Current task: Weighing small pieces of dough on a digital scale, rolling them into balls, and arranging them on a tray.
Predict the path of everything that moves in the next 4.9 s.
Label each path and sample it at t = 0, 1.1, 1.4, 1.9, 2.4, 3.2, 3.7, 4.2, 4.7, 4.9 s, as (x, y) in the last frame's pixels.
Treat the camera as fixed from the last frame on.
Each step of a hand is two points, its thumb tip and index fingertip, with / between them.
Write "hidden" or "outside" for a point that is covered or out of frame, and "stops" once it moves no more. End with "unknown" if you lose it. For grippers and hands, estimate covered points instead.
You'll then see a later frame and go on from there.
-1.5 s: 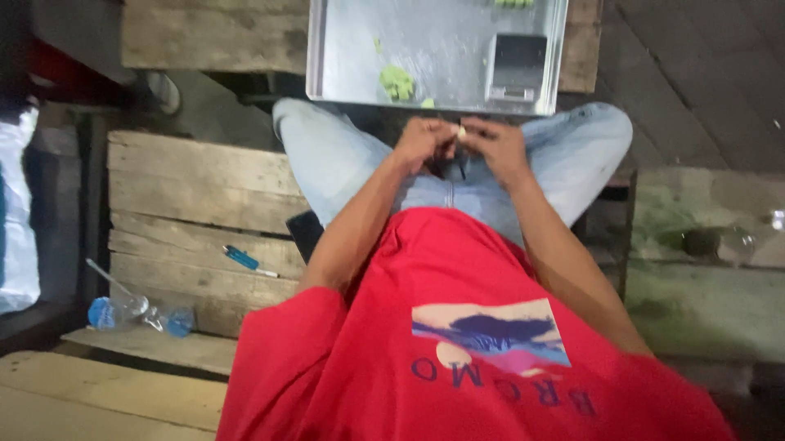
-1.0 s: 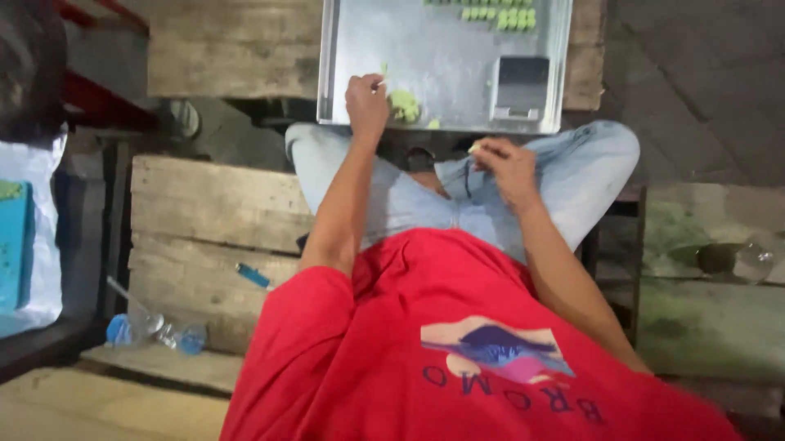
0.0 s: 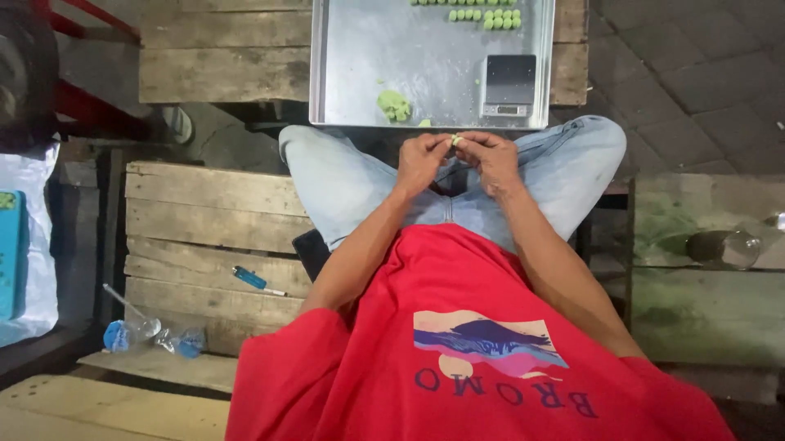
right hand: (458, 141)/(464, 134) (452, 148)/(456, 137) (456, 146)/(460, 136) (449, 148)/(454, 138) (462, 146)/(460, 144) (451, 148)/(453, 136) (439, 151)/(446, 133) (438, 156)/(440, 140) (442, 152)/(446, 141) (442, 146)/(441, 133)

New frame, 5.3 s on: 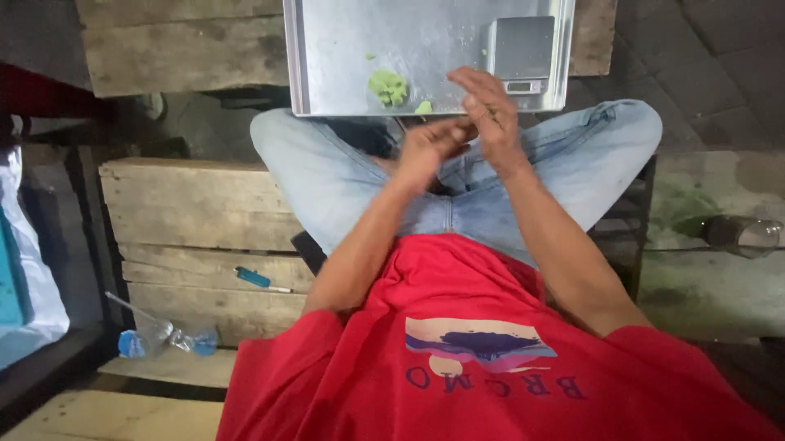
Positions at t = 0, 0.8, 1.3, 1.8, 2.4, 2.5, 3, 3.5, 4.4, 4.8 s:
small green dough piece: hidden hidden hidden (444, 31) outside outside outside outside outside hidden
left hand: (463, 131)/(470, 119) (421, 107)/(447, 81) (474, 91)/(481, 86) (449, 24)/(452, 13) outside outside outside outside outside (354, 63)/(354, 45)
right hand: (465, 107)/(449, 81) (440, 83)/(462, 26) (463, 64)/outside (623, 57)/(664, 20) (634, 65)/(647, 46) (635, 64)/(645, 48) (633, 59)/(638, 49) (630, 56)/(636, 48) (623, 61)/(634, 51) (525, 71)/(528, 61)

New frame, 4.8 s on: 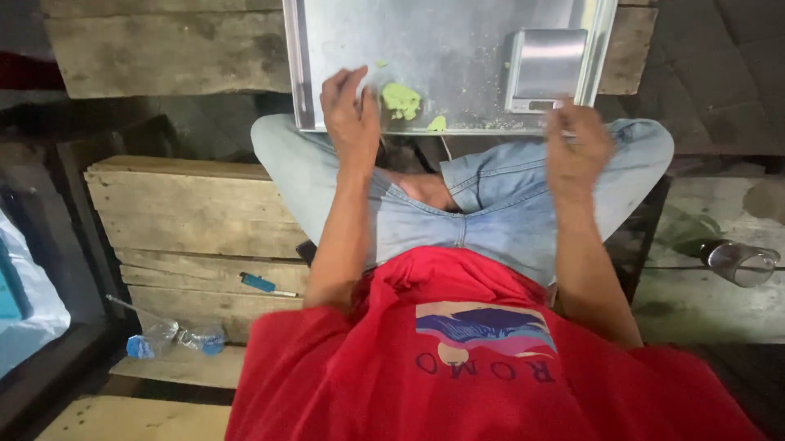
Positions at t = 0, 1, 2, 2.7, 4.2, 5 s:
small green dough piece: (438, 124) (440, 101) (456, 108) (471, 106) (466, 120) (470, 129)
left hand: (367, 88)/(369, 68) (427, 107)/(429, 91) (446, 113)/(453, 105) (392, 107)/(398, 91) (460, 115)/(465, 119) (469, 131)/(473, 118)
right hand: (554, 111)/(559, 102) (440, 108)/(447, 108) (450, 114)/(458, 108) (472, 107)/(479, 104) (468, 127)/(473, 110) (474, 129)/(473, 132)

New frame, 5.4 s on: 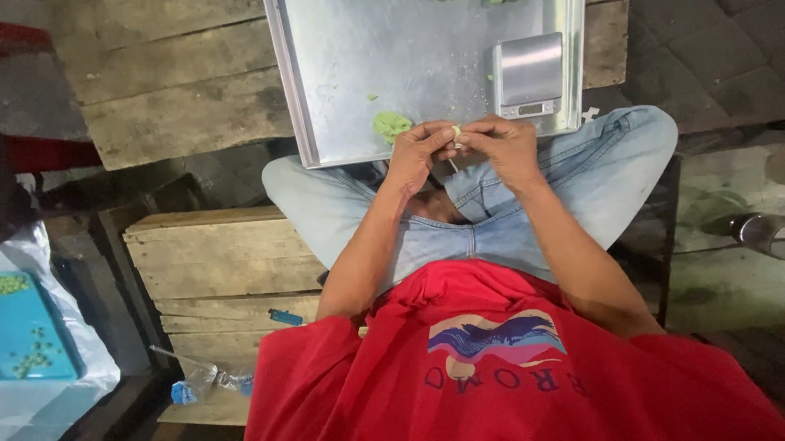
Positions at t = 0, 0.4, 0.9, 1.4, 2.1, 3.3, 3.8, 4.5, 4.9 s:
small green dough piece: (456, 132) hidden hidden hidden hidden (485, 114) (468, 127) (459, 132) (465, 135)
left hand: (452, 131)/(453, 125) (456, 134)/(460, 134) (451, 134)/(460, 119) (442, 137)/(458, 130) (419, 169)/(451, 135) (475, 112)/(483, 101) (467, 133)/(462, 117) (453, 135)/(453, 123) (460, 143)/(454, 125)
right hand: (457, 138)/(463, 128) (454, 138)/(455, 125) (437, 134)/(439, 113) (422, 177)/(430, 103) (432, 203)/(432, 137) (486, 120)/(485, 102) (473, 127)/(476, 119) (463, 133)/(466, 128) (471, 133)/(469, 134)

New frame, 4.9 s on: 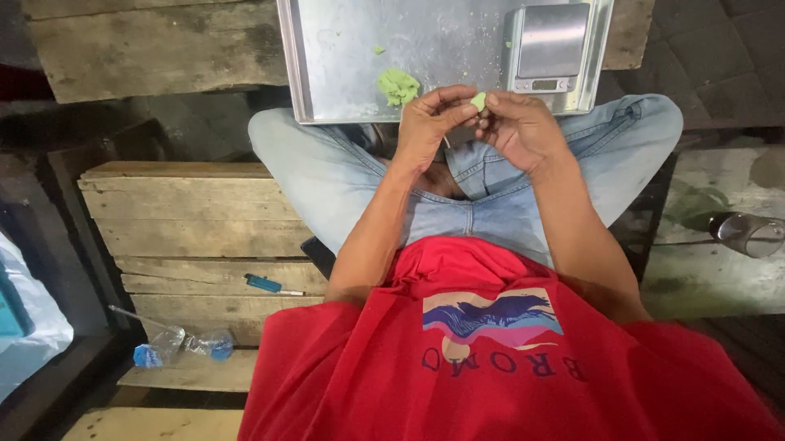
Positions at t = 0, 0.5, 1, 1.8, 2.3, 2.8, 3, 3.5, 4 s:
small green dough piece: (478, 100) (475, 92) (469, 106) hidden hidden hidden hidden (458, 127) (448, 97)
left hand: (473, 108)/(468, 88) (471, 99)/(474, 87) (464, 106)/(467, 109) (468, 103)/(494, 101) (447, 140)/(448, 93) (459, 132)/(450, 100) (427, 101)/(459, 99) (464, 104)/(474, 97) (411, 72)/(454, 54)
right hand: (485, 99)/(482, 100) (478, 103)/(480, 89) (469, 113)/(479, 94) (469, 80)/(476, 29) (438, 77)/(465, 7) (445, 115)/(470, 50) (408, 140)/(421, 57) (468, 85)/(493, 20) (445, 97)/(449, 84)

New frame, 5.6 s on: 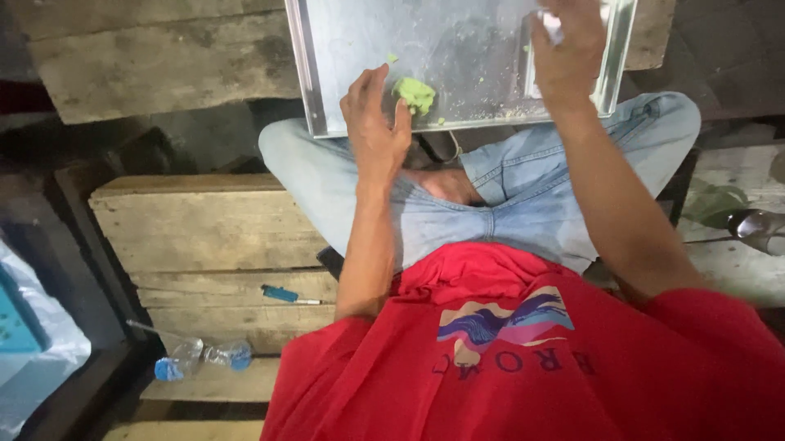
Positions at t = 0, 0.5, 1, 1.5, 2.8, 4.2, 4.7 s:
large green dough lump: (415, 96) (417, 99) (420, 98) (430, 65) (437, 58) (428, 60) (428, 60)
small green dough piece: hidden hidden hidden (513, 59) (577, 49) (474, 81) (478, 82)
left hand: (403, 101)/(390, 69) (416, 112)/(411, 74) (408, 117)/(427, 84) (424, 74)/(437, 51) (439, 77)/(444, 69) (475, 89)/(475, 75) (474, 87)/(474, 72)

